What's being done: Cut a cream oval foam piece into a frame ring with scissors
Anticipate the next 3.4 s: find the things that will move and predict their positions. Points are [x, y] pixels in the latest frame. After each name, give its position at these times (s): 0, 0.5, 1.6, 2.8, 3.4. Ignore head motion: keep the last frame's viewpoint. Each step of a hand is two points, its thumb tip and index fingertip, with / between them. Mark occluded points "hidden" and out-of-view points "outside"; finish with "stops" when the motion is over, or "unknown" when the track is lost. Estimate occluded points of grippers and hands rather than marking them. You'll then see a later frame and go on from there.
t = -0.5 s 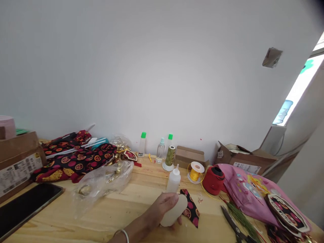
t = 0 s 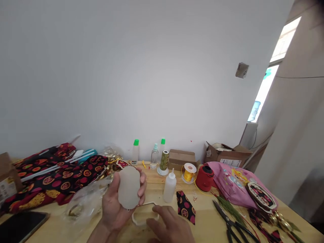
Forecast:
cream oval piece: [129, 188] [154, 201] [154, 202] [165, 211] [162, 210]
cream oval frame ring: [145, 214] [138, 196] stops
black and red patterned fabric scrap: [186, 207] [190, 190] [194, 195] [184, 211] [184, 211]
white squeeze glue bottle: [170, 188] [170, 188] [170, 188] [195, 178] [177, 183]
left hand: [122, 172]/[138, 170] [153, 184]/[165, 185] [155, 187]/[162, 185] [164, 192]/[167, 190] [159, 188]/[171, 194]
right hand: [157, 237]/[155, 221] [196, 187]/[194, 192] [196, 202]/[192, 202] [194, 180]/[190, 174] [174, 189]/[175, 178]

